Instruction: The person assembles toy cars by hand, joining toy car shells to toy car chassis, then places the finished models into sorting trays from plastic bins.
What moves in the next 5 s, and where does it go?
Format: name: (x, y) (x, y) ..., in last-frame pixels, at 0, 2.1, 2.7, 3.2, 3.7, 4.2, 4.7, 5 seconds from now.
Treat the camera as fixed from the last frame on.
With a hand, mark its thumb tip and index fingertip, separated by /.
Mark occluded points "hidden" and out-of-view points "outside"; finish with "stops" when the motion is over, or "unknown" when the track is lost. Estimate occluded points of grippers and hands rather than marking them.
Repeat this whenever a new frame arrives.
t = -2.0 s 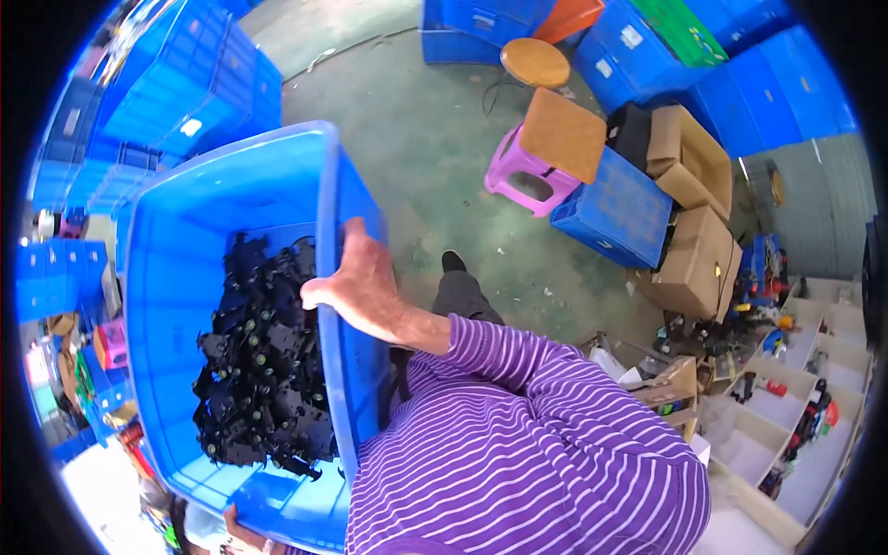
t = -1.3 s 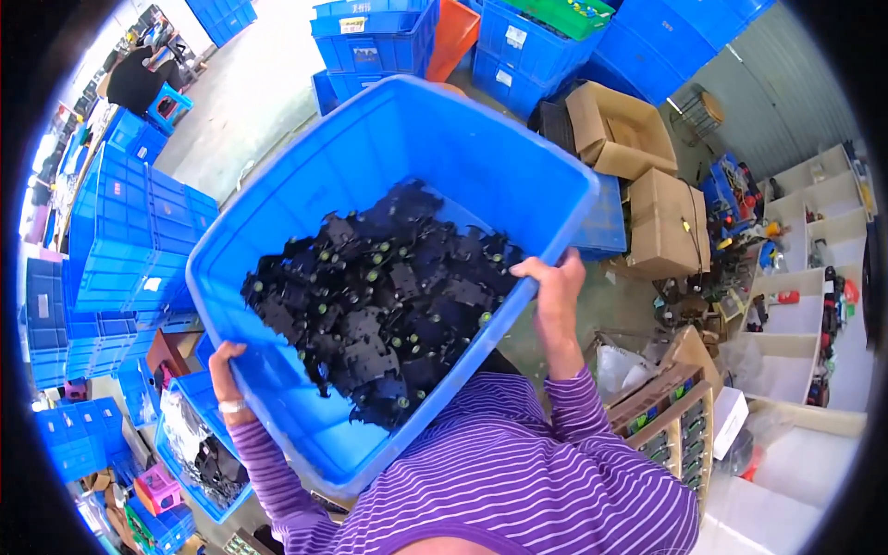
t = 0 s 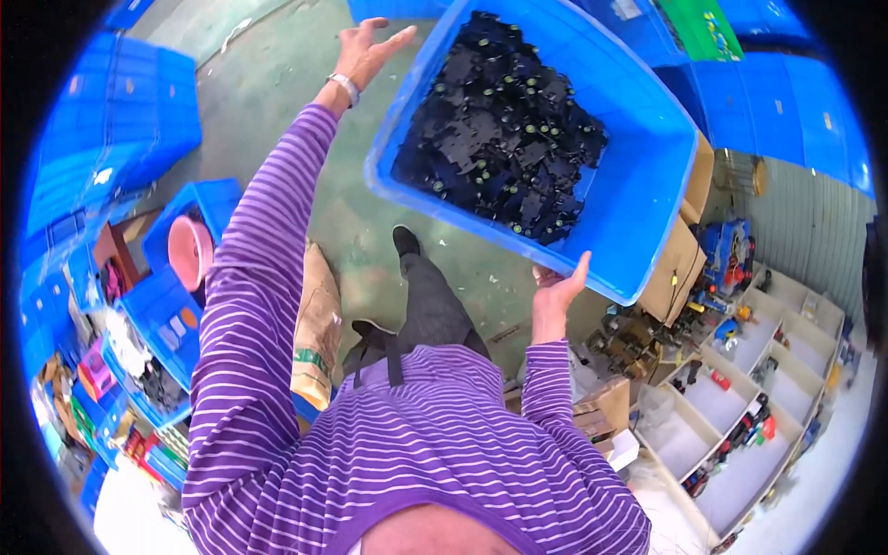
blue plastic bin of black chassis: (534, 146) (217, 454) stops
blue and green toy car shell: hidden (208, 276) (208, 276) (208, 276) (189, 407) (284, 249) (422, 202) (407, 194)
black axle with green-rimmed wheels: hidden hidden hidden hidden (504, 177) (547, 213) (469, 186) (438, 193)
left hand: (404, 44)/(381, 28) (453, 200)/(447, 191) (209, 290)/(183, 279) (195, 330)/(185, 322) (189, 400)/(183, 396) (270, 250)/(280, 221) (427, 178)/(455, 174) (400, 171)/(428, 166)
right hand: (590, 255)/(570, 248) (548, 304)/(548, 303) (449, 186)/(458, 181) (437, 197)/(444, 193) (506, 180)/(517, 179) (538, 214)/(547, 214) (454, 202)/(458, 174) (452, 196)/(448, 192)

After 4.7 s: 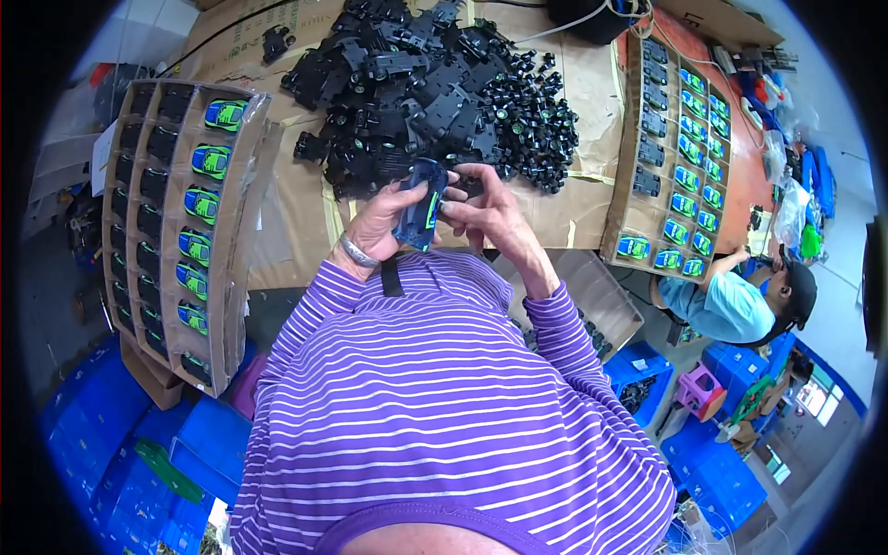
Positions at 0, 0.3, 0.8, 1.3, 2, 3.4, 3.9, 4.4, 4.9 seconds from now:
blue and green toy car shell: (420, 204) (405, 197) (399, 208) (416, 238) (428, 273) (320, 242) stops
black axle with green-rimmed wheels: (468, 187) (436, 195) (432, 204) (460, 231) (443, 262) hidden hidden hidden hidden
clear tray partly filled with toy cars: (580, 305) (580, 305) (580, 305) (580, 305) (580, 305) (580, 305) (580, 305) (615, 314) (630, 321)
left hand: (425, 180)/(453, 176) (398, 173)/(426, 168) (396, 188)/(418, 179) (416, 221)/(438, 213) (437, 283)/(445, 247) (319, 234)/(306, 232) (375, 258)/(372, 252) (479, 254)/(458, 243) (465, 233)/(461, 233)
right hand: (452, 204)/(456, 176) (450, 198)/(447, 194) (450, 204)/(442, 198) (466, 234)/(469, 218) (451, 267)/(463, 246) (529, 167)/(545, 164) (505, 359)/(507, 356) (590, 348)/(598, 353) (617, 310)/(608, 315)

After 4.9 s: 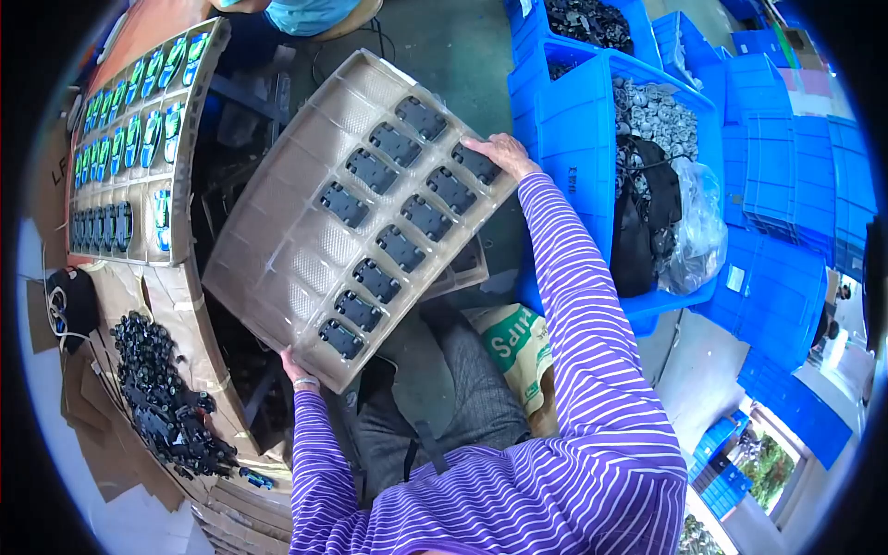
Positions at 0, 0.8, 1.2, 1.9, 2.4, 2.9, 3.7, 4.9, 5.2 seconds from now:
blue and green toy car shell: (257, 479) (257, 479) (257, 479) (257, 479) (257, 479) (247, 470) (238, 471) (187, 433) (192, 429)
black axle with green-rimmed wheels: hidden hidden hidden hidden hidden hidden (162, 333) (214, 79) (209, 84)
clear tray partly filled with toy cars: (361, 219) (431, 232) (436, 185) (608, 178) (646, 173) stops
left hand: (286, 345)/(297, 338) (258, 338)/(270, 332) (263, 182)/(277, 179) (468, 242)/(446, 231) (288, 410)/(292, 410) (263, 457)/(258, 470) (256, 457)/(247, 450) (210, 425)/(203, 417) (214, 421)/(207, 412)
right hand: (466, 146)/(487, 152) (607, 233)/(616, 256) (635, 289)/(628, 307) (698, 265)/(716, 261) (299, 321)/(291, 309) (214, 353)/(215, 340) (167, 339)/(163, 331) (214, 91)/(214, 80) (209, 94)/(209, 84)

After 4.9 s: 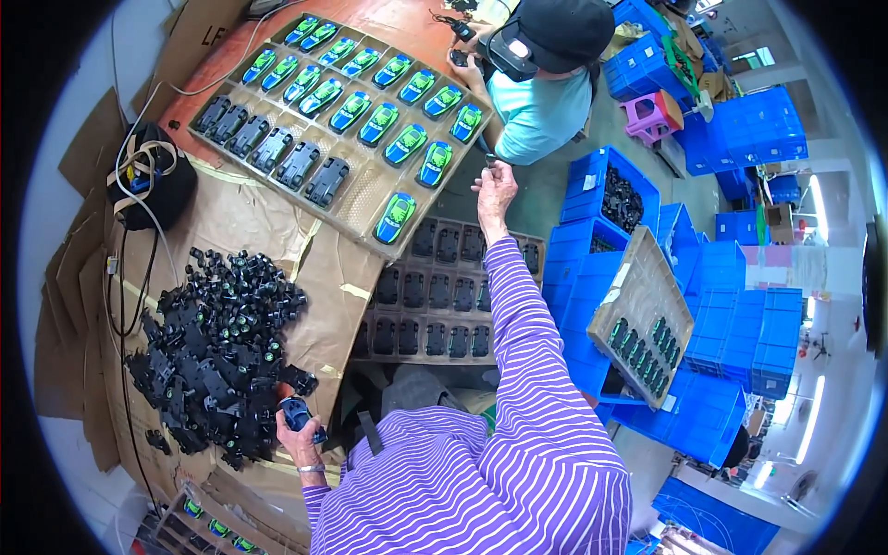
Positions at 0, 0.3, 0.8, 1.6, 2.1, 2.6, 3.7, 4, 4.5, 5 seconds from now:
blue and green toy car shell: (300, 418) (301, 415) (306, 408) (312, 397) (312, 398) (343, 389) (365, 402) (353, 450) (338, 506) (332, 511)
black axle with green-rimmed wheels: (490, 162) (485, 162) (482, 171) (516, 147) (503, 147) (486, 175) (397, 324) (380, 385) (345, 465) (341, 479)
left hand: (316, 418)/(296, 408) (316, 416)/(296, 405) (317, 409)/(299, 397) (320, 399)/(302, 387) (320, 397)/(303, 387) (356, 387)/(337, 373) (378, 385)/(372, 354) (375, 424)/(364, 389) (360, 472)/(354, 451) (350, 478)/(343, 473)
right hand: (485, 170)/(488, 163) (480, 168)/(484, 162) (489, 169)/(485, 168) (502, 161)/(502, 144) (507, 149)/(507, 141) (482, 182)/(482, 175) (409, 324)/(403, 318) (394, 384)/(387, 384) (355, 462)/(344, 462) (357, 479)/(350, 479)

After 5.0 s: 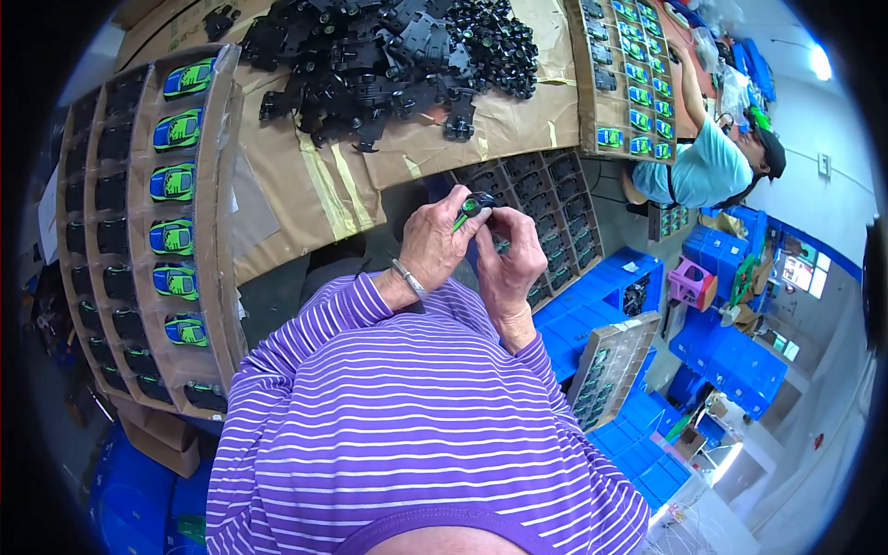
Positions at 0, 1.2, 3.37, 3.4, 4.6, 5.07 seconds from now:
blue and green toy car shell: (472, 212) (396, 215) (414, 167) (412, 168) (333, 186) (193, 369)
black axle with green-rimmed wheels: (472, 207) (409, 189) hidden hidden hidden hidden
black toy car chassis: hidden hidden (413, 165) (412, 165) (333, 183) (193, 367)
left hand: (487, 213)/(471, 206) (400, 180)/(410, 190) (416, 156)/(418, 142) (416, 157)/(416, 143) (338, 206)/(317, 181) (189, 368)/(195, 369)
right hand: (483, 223)/(495, 212) (423, 191)/(420, 188) (408, 206)/(445, 173) (408, 207)/(444, 174) (337, 190)/(333, 173) (263, 220)/(256, 201)

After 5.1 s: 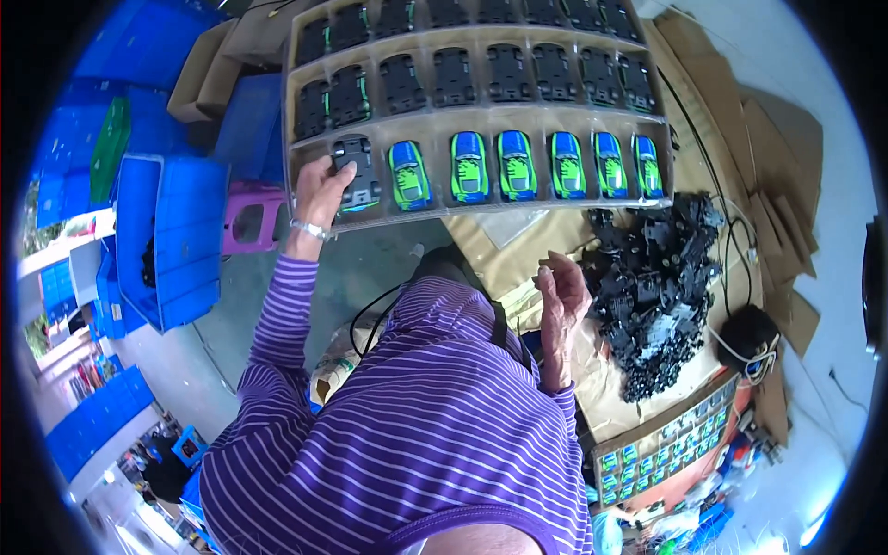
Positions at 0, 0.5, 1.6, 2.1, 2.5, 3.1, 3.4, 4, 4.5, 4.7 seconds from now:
blue and green toy car shell: (408, 175) (408, 175) (403, 165) (534, 237) (597, 317) (609, 363) (614, 366) (634, 364) (627, 366) (617, 365)
black axle with green-rimmed wheels: hidden hidden hidden hidden hidden (627, 395) (634, 395) (619, 381) (611, 377) (627, 382)
left hand: (356, 167)/(352, 171) (363, 175)/(341, 182) (413, 174)/(403, 132) (539, 240)/(561, 189) (598, 321)/(608, 301) (614, 364)/(607, 357) (620, 366)/(612, 363) (646, 357)/(645, 367) (641, 364)/(640, 371) (628, 369)/(629, 365)
right hand: (542, 271)/(551, 255) (529, 272)/(535, 262) (515, 264)/(521, 254) (526, 261)/(535, 230) (571, 331)/(592, 324) (622, 394)/(631, 395) (634, 396)/(639, 395) (627, 396)/(627, 380) (620, 389)/(623, 373) (622, 387)/(643, 383)

